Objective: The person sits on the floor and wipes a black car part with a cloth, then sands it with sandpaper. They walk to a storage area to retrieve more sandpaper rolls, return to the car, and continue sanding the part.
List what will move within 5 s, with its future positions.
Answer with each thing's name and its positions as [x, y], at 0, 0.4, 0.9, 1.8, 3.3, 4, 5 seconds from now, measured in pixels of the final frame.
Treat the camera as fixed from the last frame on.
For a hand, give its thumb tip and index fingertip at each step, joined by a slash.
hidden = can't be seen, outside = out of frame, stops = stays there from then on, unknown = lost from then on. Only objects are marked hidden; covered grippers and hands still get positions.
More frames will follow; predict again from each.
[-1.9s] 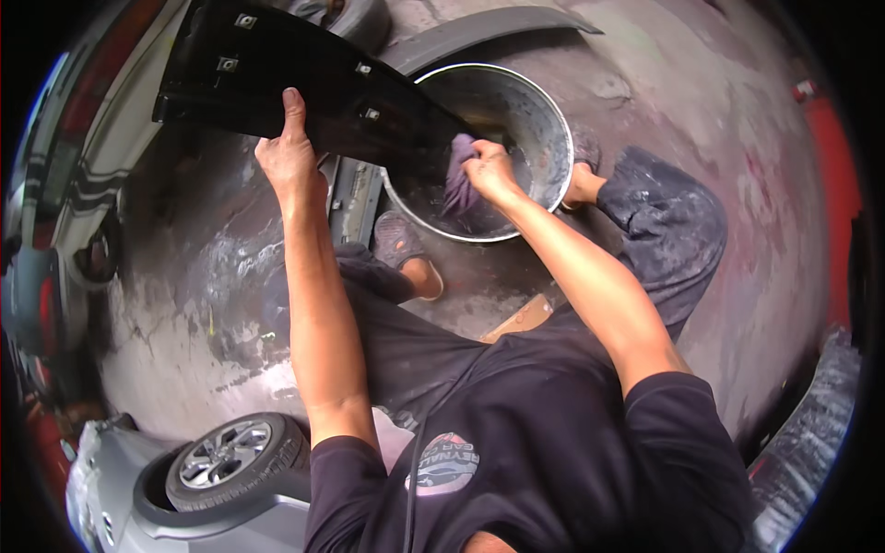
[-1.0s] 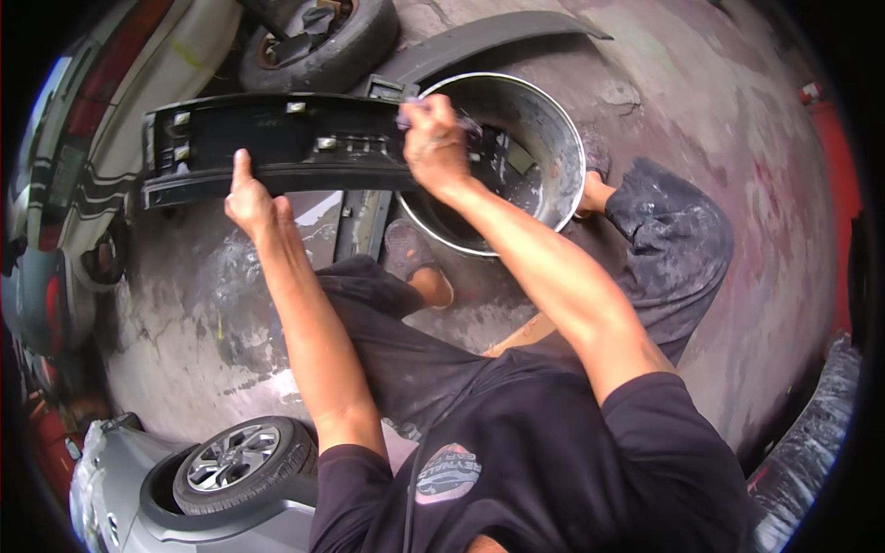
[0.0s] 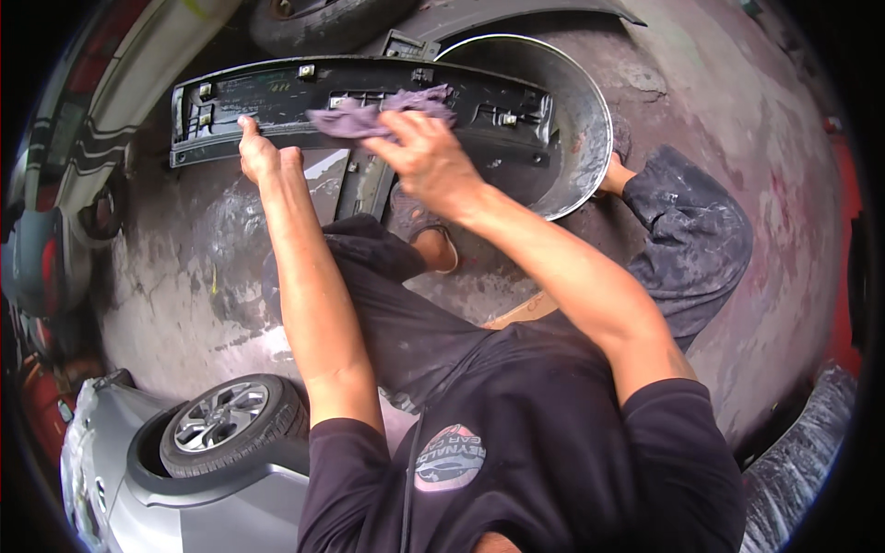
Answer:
long glossy black car trim panel: [359, 105] [355, 100] [353, 87] [368, 106] [332, 112] [336, 100] [347, 90]
purple cloth: [380, 115] [510, 114] [404, 43] [536, 129] [515, 85] [469, 129] [393, 105]
left hand: [240, 116]/[257, 113] [241, 100]/[261, 99] [247, 90]/[266, 85] [262, 94]/[278, 95] [209, 134]/[223, 136] [221, 113]/[237, 112] [236, 101]/[269, 82]
right hand: [397, 154]/[375, 140] [548, 124]/[534, 109] [420, 50]/[406, 38] [579, 117]/[577, 104] [536, 92]/[539, 75] [467, 157]/[465, 143] [420, 141]/[390, 118]

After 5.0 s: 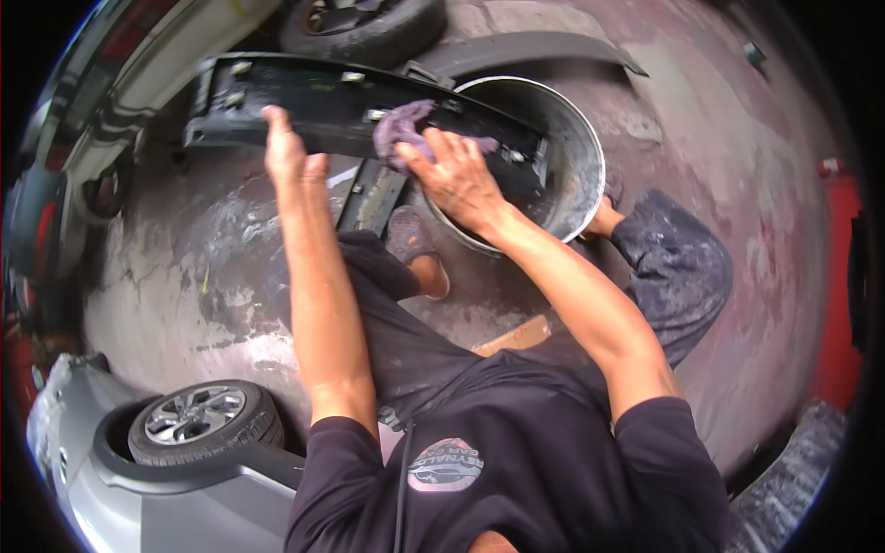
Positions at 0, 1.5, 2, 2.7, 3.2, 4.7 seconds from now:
long glossy black car trim panel: [366, 113] [356, 81] [332, 92] [478, 98] [494, 132] [510, 131]
purple cloth: [408, 133] [380, 67] [550, 184] hidden hidden hidden
left hand: [265, 105]/[296, 93] [317, 79]/[340, 64] [210, 88]/[233, 63] [425, 99]/[444, 79] [498, 165]/[494, 160] [489, 199]/[468, 170]
right hand: [428, 169]/[403, 144] [406, 114]/[393, 81] [545, 182]/[540, 168] [516, 211]/[516, 195] [489, 187]/[492, 172] [514, 227]/[510, 218]

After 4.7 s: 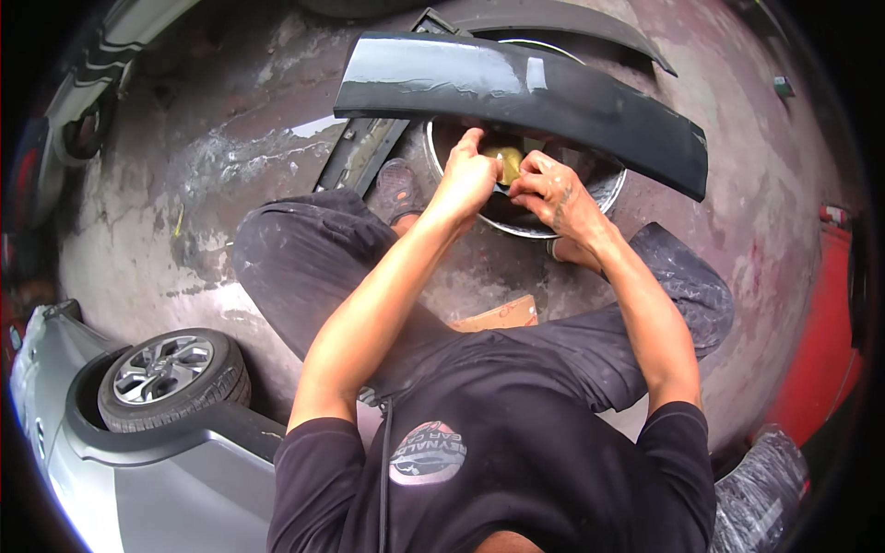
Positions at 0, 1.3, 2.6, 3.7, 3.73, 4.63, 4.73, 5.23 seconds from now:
grey sandpaper sheet with yellow backing: [507, 165] [510, 179] [523, 168] outside outside outside outside outside
folded grey sandpaper with printed yellow backing: hidden [565, 204] [567, 181] [551, 171] [546, 168] [548, 181] [543, 179] [539, 176]
left hand: [500, 169]/[478, 132] [513, 169]/[518, 159] [522, 155]/[511, 154] outside outside [475, 158]/[470, 152] [468, 151]/[462, 146] [458, 190]/[450, 185]
right hand: [520, 203]/[518, 192] [572, 166]/[565, 152] [602, 162]/[578, 146] [556, 181]/[563, 184] [556, 182]/[563, 185] [561, 194]/[567, 199] [558, 193]/[565, 199] [554, 201]/[560, 198]

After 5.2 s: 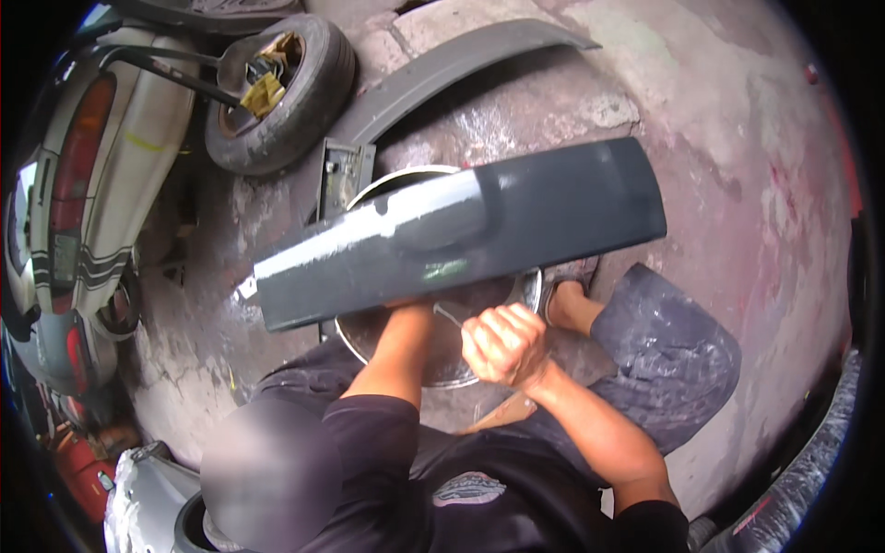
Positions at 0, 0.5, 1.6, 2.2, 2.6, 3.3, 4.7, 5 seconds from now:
folded grey sandpaper with printed yellow backing: [449, 315] [448, 311] [449, 311] [452, 306] [451, 301] [471, 276] [478, 292] [502, 291]
small dark wet sandpaper piece: hidden hidden hidden hidden hidden [413, 328] [235, 117] [240, 80]
left hand: [440, 290]/[434, 286] [434, 285]/[427, 282] [442, 287]/[434, 284] [461, 281]/[452, 278] [474, 285]/[467, 282] [463, 340]/[461, 295] [226, 109]/[226, 94] [199, 107]/[190, 114]
right hand: [474, 332]/[478, 328] [472, 327]/[478, 326] [474, 328]/[477, 323] [475, 320]/[478, 319] [472, 308]/[464, 293] [491, 311]/[485, 298] [492, 310]/[491, 305] [494, 318]/[493, 311]

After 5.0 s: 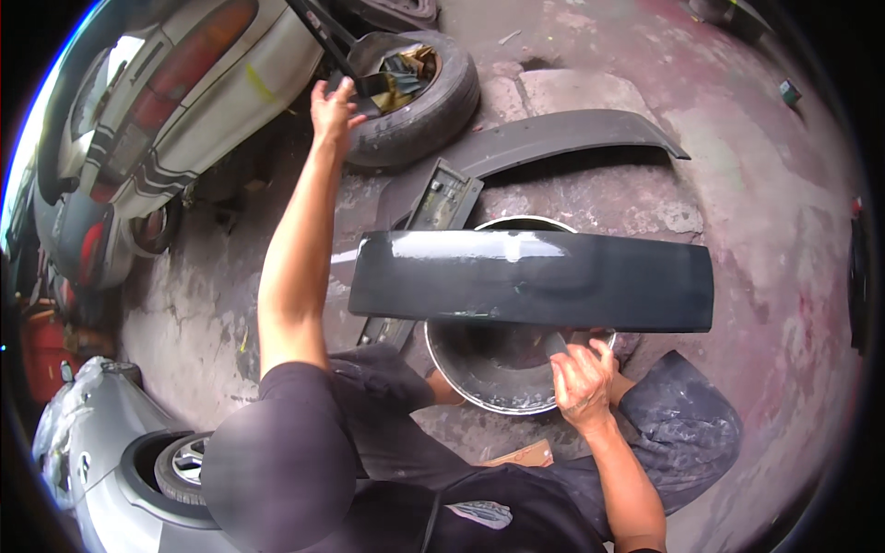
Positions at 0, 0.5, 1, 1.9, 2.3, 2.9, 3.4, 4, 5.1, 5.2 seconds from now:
folded grey sandpaper with printed yellow backing: [573, 343] [560, 332] [503, 397] [478, 392] [478, 391] [505, 339] [565, 325] [569, 322] [587, 331] [583, 331]
left hand: [357, 77]/[337, 80] [506, 361]/[501, 350] [493, 312]/[482, 307] [486, 361]/[481, 356] [484, 363]/[480, 357] [536, 341]/[540, 330] [540, 369]/[549, 336] [531, 330]/[535, 331] [531, 369]/[539, 339] [528, 361]/[536, 336]
right hand: [558, 364]/[560, 358] [570, 363]/[562, 350] [540, 409]/[533, 411] [522, 408]/[524, 406] [521, 407]/[526, 406] [551, 372]/[542, 359] [583, 367]/[585, 327] [566, 377]/[562, 352] [626, 351]/[603, 333] [622, 352]/[598, 334]

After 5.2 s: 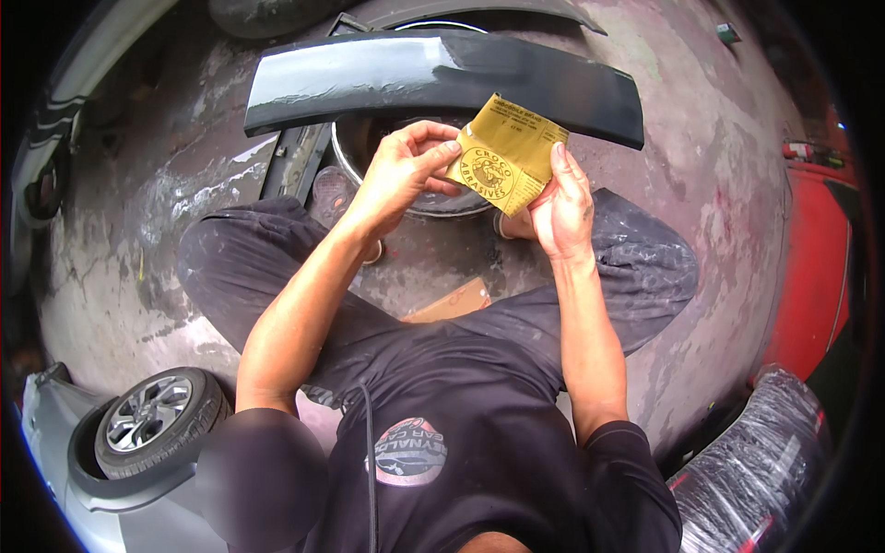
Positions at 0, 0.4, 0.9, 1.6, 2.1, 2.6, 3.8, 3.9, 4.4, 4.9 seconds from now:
folded grey sandpaper with printed yellow backing: [506, 153] [489, 159] [487, 123] [488, 149] [494, 159] [500, 160] outside hidden hidden hidden
left hand: [461, 149]/[463, 134] [461, 138]/[459, 134] [489, 179]/[498, 154] [472, 148]/[462, 148] [439, 127]/[441, 128] [443, 128]/[455, 126] outside outside [179, 93]/[178, 88] [189, 85]/[190, 79]
right hand: [564, 145]/[534, 131] [533, 152]/[532, 135] [505, 151]/[506, 145] [515, 152]/[506, 151] [559, 150]/[550, 149] [567, 150]/[551, 144] [582, 207]/[575, 184] [637, 222]/[630, 198] [592, 303]/[595, 295] [500, 366]/[507, 361]

